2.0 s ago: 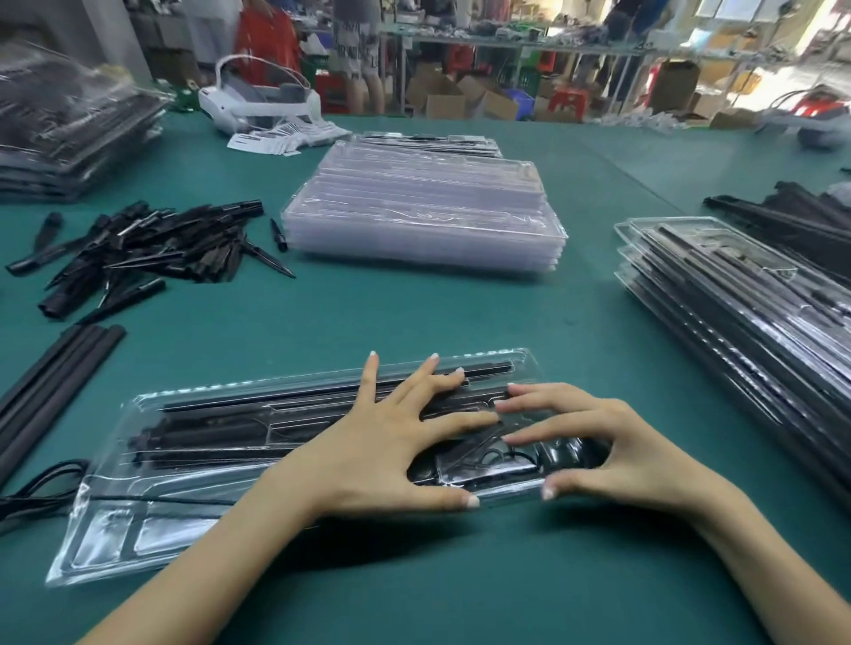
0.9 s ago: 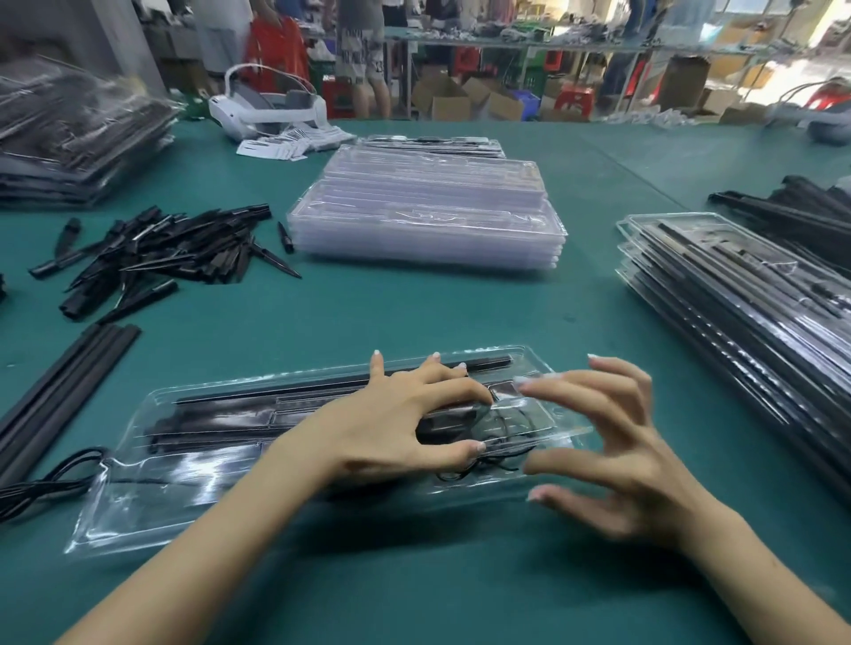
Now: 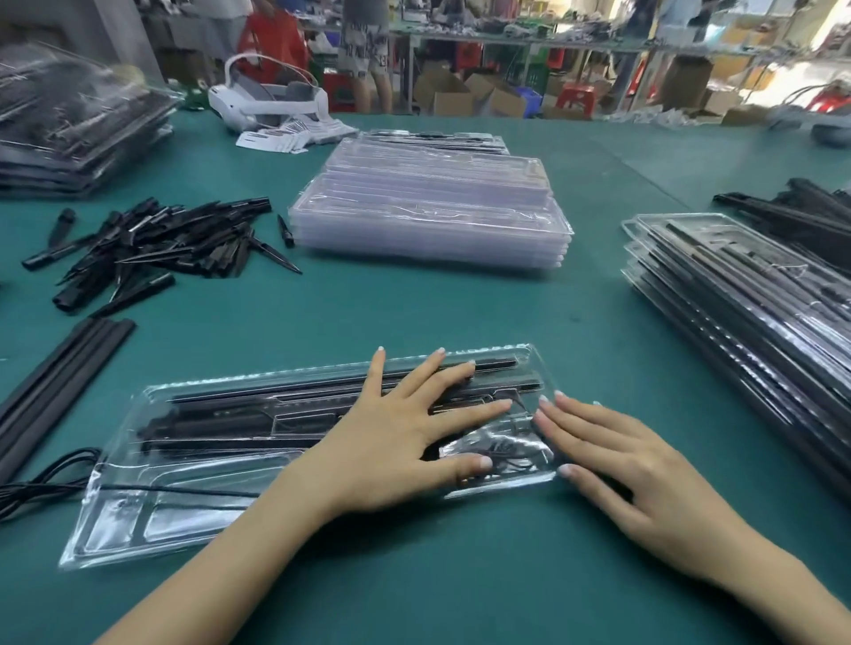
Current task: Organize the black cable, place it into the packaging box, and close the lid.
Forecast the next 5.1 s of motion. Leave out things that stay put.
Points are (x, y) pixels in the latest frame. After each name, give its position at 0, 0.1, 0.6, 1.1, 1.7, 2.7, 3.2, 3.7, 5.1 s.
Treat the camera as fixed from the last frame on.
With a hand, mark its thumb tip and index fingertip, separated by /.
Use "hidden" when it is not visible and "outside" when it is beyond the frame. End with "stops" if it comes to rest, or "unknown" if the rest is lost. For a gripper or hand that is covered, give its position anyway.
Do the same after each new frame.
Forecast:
black cable with inline controller: (503, 455) (503, 455) (503, 455) (503, 455) (503, 455) (483, 465) (484, 465) (476, 460) (503, 459)
left hand: (491, 460)/(512, 393) (494, 460)/(514, 395) (518, 497)/(481, 359) (511, 477)/(491, 361) (515, 380)/(525, 355) (514, 408)/(524, 372) (512, 429)/(521, 378) (513, 417)/(524, 372) (499, 465)/(517, 390)
right hand: (563, 461)/(535, 409) (561, 465)/(533, 415) (555, 443)/(528, 407) (568, 475)/(536, 441) (602, 402)/(598, 399) (512, 460)/(483, 440) (524, 463)/(506, 451) (527, 476)/(491, 454) (542, 475)/(538, 440)

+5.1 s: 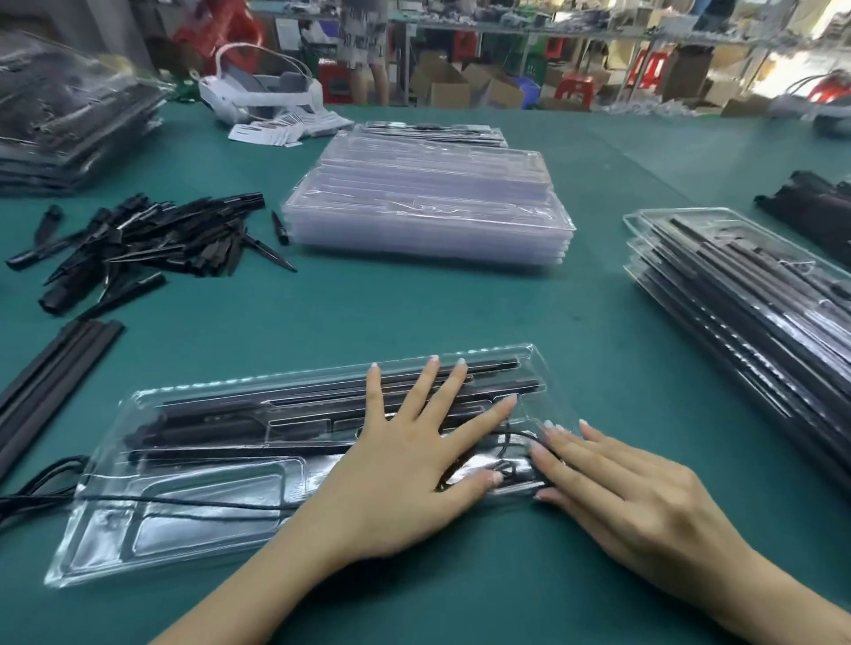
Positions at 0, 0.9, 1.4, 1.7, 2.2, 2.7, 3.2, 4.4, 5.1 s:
clear plastic clamshell box with black lamp parts: (312, 459) (320, 459) (322, 458) (325, 459) (326, 461) (322, 459) (317, 457) (323, 453) (332, 417)
left hand: (501, 472)/(519, 394) (509, 476)/(536, 411) (510, 476)/(534, 412) (510, 477)/(535, 412) (515, 465)/(540, 404) (511, 489)/(534, 414) (497, 474)/(467, 344) (376, 446)/(375, 348) (434, 457)/(429, 368)
right hand: (545, 481)/(541, 444) (557, 509)/(540, 480) (570, 521)/(540, 481) (573, 518)/(546, 474) (543, 505)/(532, 475) (574, 527)/(546, 490) (528, 501)/(523, 387) (513, 399)/(501, 385) (475, 352)/(447, 328)

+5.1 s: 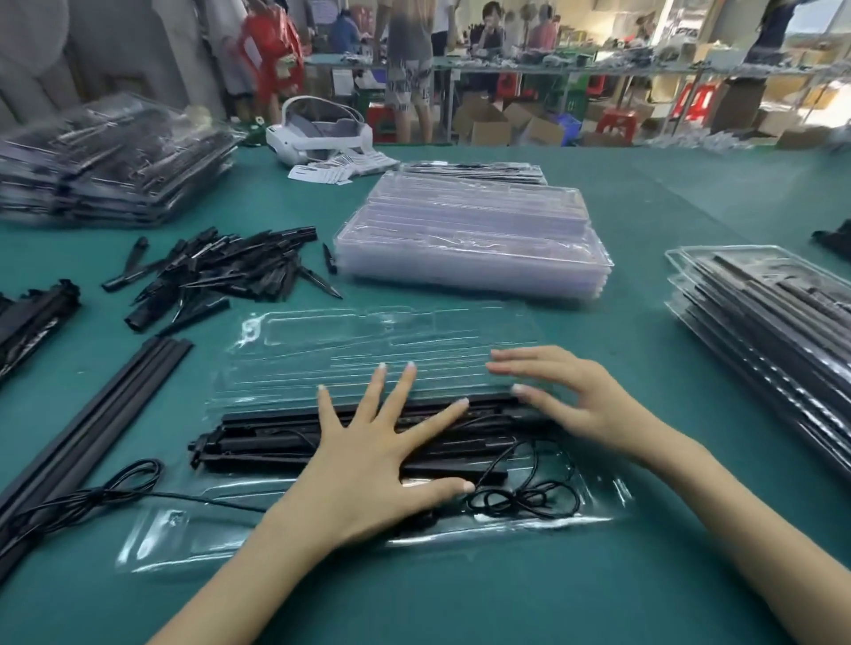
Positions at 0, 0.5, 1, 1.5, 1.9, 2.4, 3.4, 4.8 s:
black cable with inline controller: (516, 497) (514, 498) (530, 475) (581, 425) (566, 436) (527, 466) (512, 498) (539, 500)
left hand: (468, 485)/(466, 397) (472, 491)/(493, 429) (477, 489)/(505, 420) (481, 494)/(527, 470) (468, 497)/(527, 479) (468, 495)/(523, 479) (545, 537)/(526, 476) (533, 535)/(523, 528)
right hand: (511, 384)/(484, 360) (532, 458)/(512, 432) (557, 467)/(546, 481) (603, 420)/(561, 395) (581, 440)/(549, 413) (529, 478)/(534, 457) (554, 508)/(523, 487) (550, 523)/(550, 509)

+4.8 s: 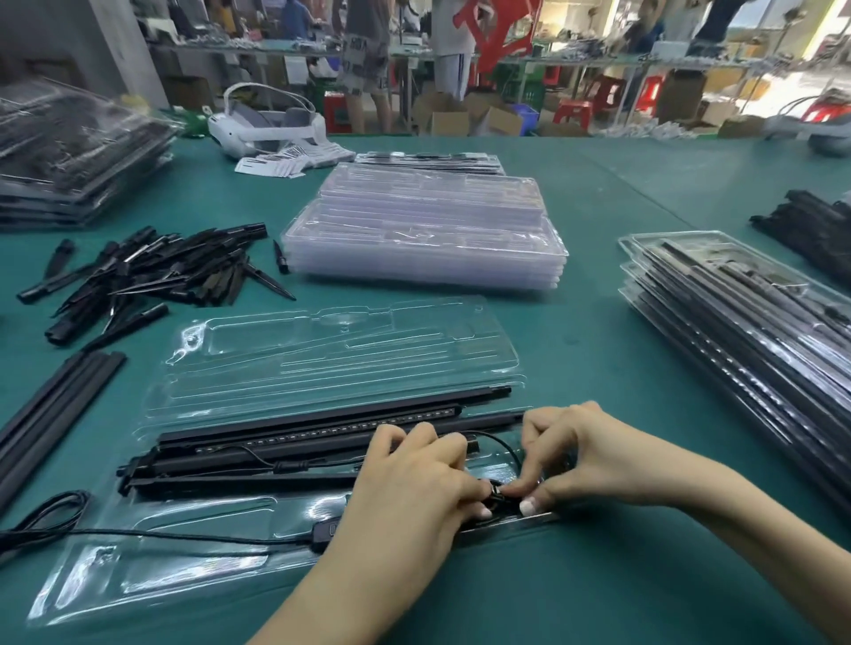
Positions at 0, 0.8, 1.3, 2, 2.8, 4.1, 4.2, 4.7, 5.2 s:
clear plastic clamshell box with black lamp parts: (312, 452) (316, 451) (320, 449) (316, 481) (316, 488) (320, 476) (319, 477) (320, 483) (323, 485)
black cable with inline controller: (497, 497) (495, 496) (500, 500) (501, 492) (471, 497) stops
left hand: (494, 533)/(483, 527) (503, 518)/(499, 511) (492, 493)/(506, 469) (493, 482)/(504, 451) (377, 507)/(397, 430) (371, 506)/(390, 424) (374, 503)/(389, 424) stops
right hand: (510, 519)/(509, 506) (524, 505)/(496, 502) (523, 491)/(494, 484) (557, 422)/(528, 370) (511, 506)/(490, 464) (533, 431)/(555, 473) (536, 432)/(550, 468) (536, 440)/(557, 484) (537, 443)/(571, 489)

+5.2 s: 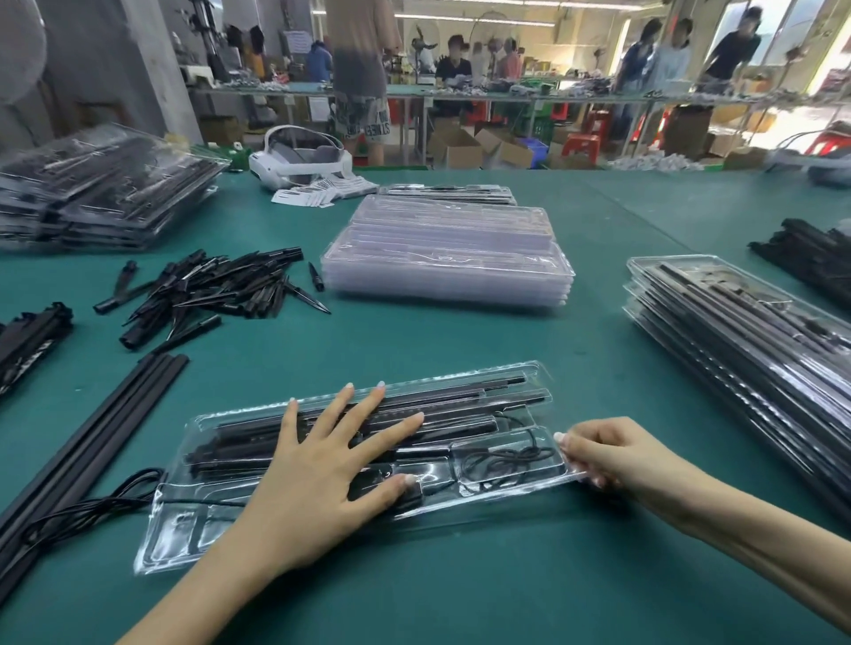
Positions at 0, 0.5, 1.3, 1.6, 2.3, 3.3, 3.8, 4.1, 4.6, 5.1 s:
clear plastic clamshell box with black lamp parts: (366, 463) (358, 466) (372, 443) (372, 434) (386, 440) hidden hidden (384, 450) (378, 449) (377, 452)
black cable with inline controller: (499, 465) (499, 465) (494, 438) (489, 405) (439, 390) hidden hidden (438, 413) (430, 415) (431, 427)
left hand: (406, 476)/(419, 408) (405, 478)/(421, 413) (302, 431)/(317, 385) (323, 453)/(279, 424) (366, 460)/(371, 442) unknown
right hand: (548, 435)/(578, 472) (550, 440)/(565, 455) (548, 401)/(537, 417) (548, 350)/(527, 364) (427, 418)/(392, 460) unknown

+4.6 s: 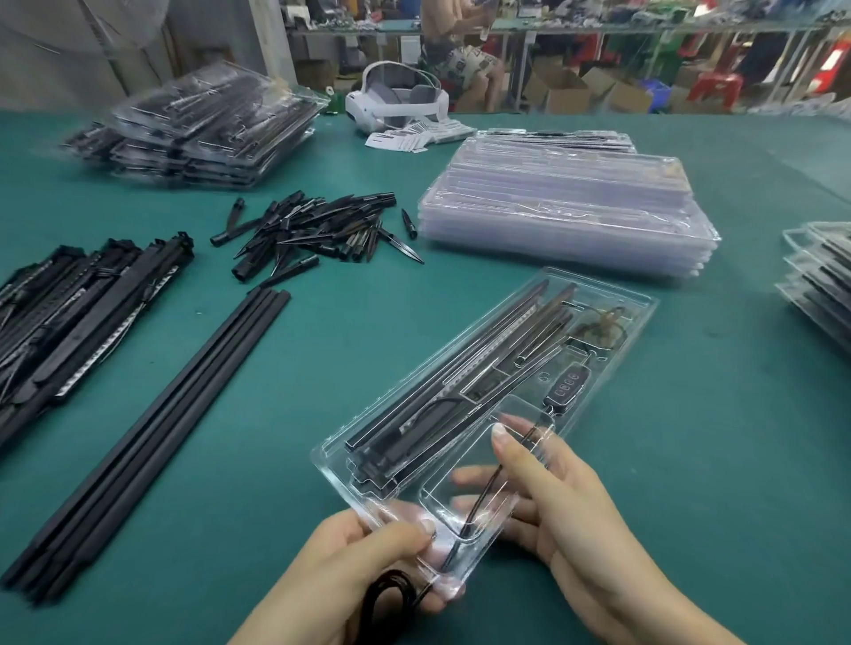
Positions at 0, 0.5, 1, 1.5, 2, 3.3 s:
clear plastic clamshell box with black lamp parts: (487, 412) (489, 416) (500, 415) (476, 426) (506, 448) (517, 460)
black cable with inline controller: (566, 387) (567, 399) (580, 399) (567, 407) (585, 403) (579, 409)
left hand: (443, 553)/(445, 565) (457, 560)/(433, 557) (445, 544)/(440, 536) (434, 614)/(401, 619) (516, 585)/(498, 508) (553, 419)/(452, 336)
right hand: (494, 431)/(484, 423) (418, 547)/(451, 601) (445, 553)/(479, 614) (541, 415)/(518, 451) (558, 407)/(564, 416) (548, 429)/(560, 435)

